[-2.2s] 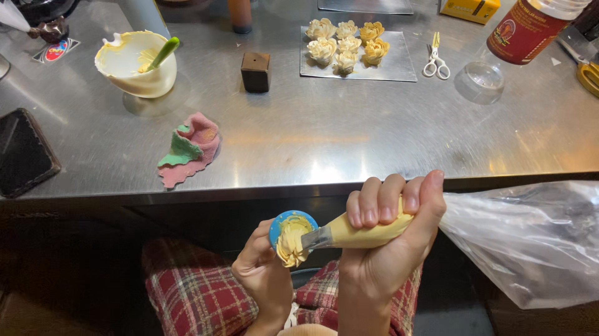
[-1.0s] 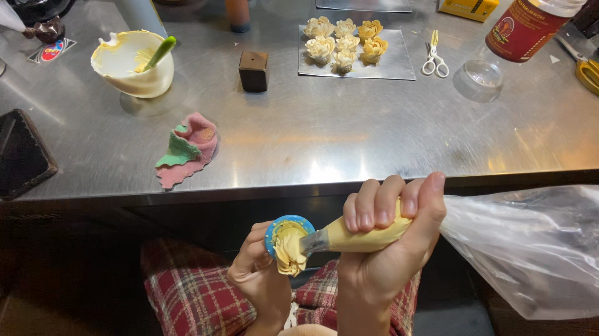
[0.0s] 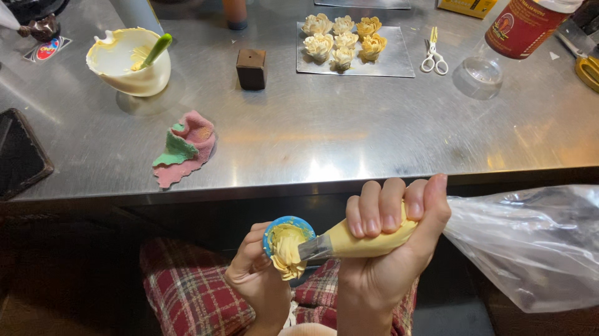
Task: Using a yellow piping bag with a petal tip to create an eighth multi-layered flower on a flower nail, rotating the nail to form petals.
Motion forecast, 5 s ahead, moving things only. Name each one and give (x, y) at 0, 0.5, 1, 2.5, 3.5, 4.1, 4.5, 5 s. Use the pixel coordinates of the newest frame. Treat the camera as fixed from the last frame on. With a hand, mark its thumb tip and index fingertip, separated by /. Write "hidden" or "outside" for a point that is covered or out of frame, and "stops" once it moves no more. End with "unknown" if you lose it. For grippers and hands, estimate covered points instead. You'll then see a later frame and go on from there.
piping bag of yellow cream: (384, 237) (379, 225) (383, 229) (385, 237) (405, 210) (415, 203) (426, 192) (430, 186)
blue flower nail with piped flower: (289, 242) (287, 243) (286, 243) (287, 244) (286, 221) (283, 212) (261, 103) (243, 35)
left hand: (294, 244)/(286, 252) (292, 244)/(285, 255) (286, 247)/(282, 253) (291, 243)/(283, 254) (293, 231)/(282, 224) (290, 224)/(281, 215) (263, 121)/(254, 109) (250, 49)/(243, 38)
right hand: (444, 186)/(412, 223) (430, 176)/(405, 213) (447, 181)/(409, 219) (441, 183)/(411, 223) (458, 176)/(432, 204) (475, 175)/(446, 198) (479, 172)/(453, 189) (478, 166)/(455, 183)

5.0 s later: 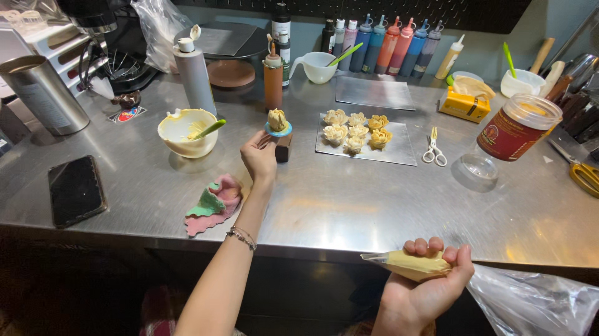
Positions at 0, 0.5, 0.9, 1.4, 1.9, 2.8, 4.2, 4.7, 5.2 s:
piping bag of yellow cream: (424, 267) (419, 264) (420, 265) (424, 267) (419, 266) (421, 269) (361, 268) (352, 267) (344, 261)
blue flower nail with piped flower: (278, 125) (281, 121) (280, 125) (279, 123) (280, 117) (279, 127) hidden (304, 207) (304, 207)
dark brown holder block: (283, 149) (283, 149) (283, 149) (283, 149) (283, 149) (281, 150) hidden (296, 230) (296, 230)
left hand: (282, 135)/(278, 127) (284, 128)/(282, 118) (282, 134)/(281, 125) (281, 132)/(279, 120) (284, 128)/(282, 117) (292, 141)/(283, 132) (371, 198)/(389, 196) (373, 76)/(360, 107) outside
right hand: (466, 254)/(446, 267) (457, 246)/(440, 262) (458, 248)/(442, 263) (462, 250)/(446, 266) (457, 245)/(440, 263) (461, 249)/(445, 266) (331, 265)/(366, 208) (361, 232)/(330, 233) (375, 231)/(331, 251)

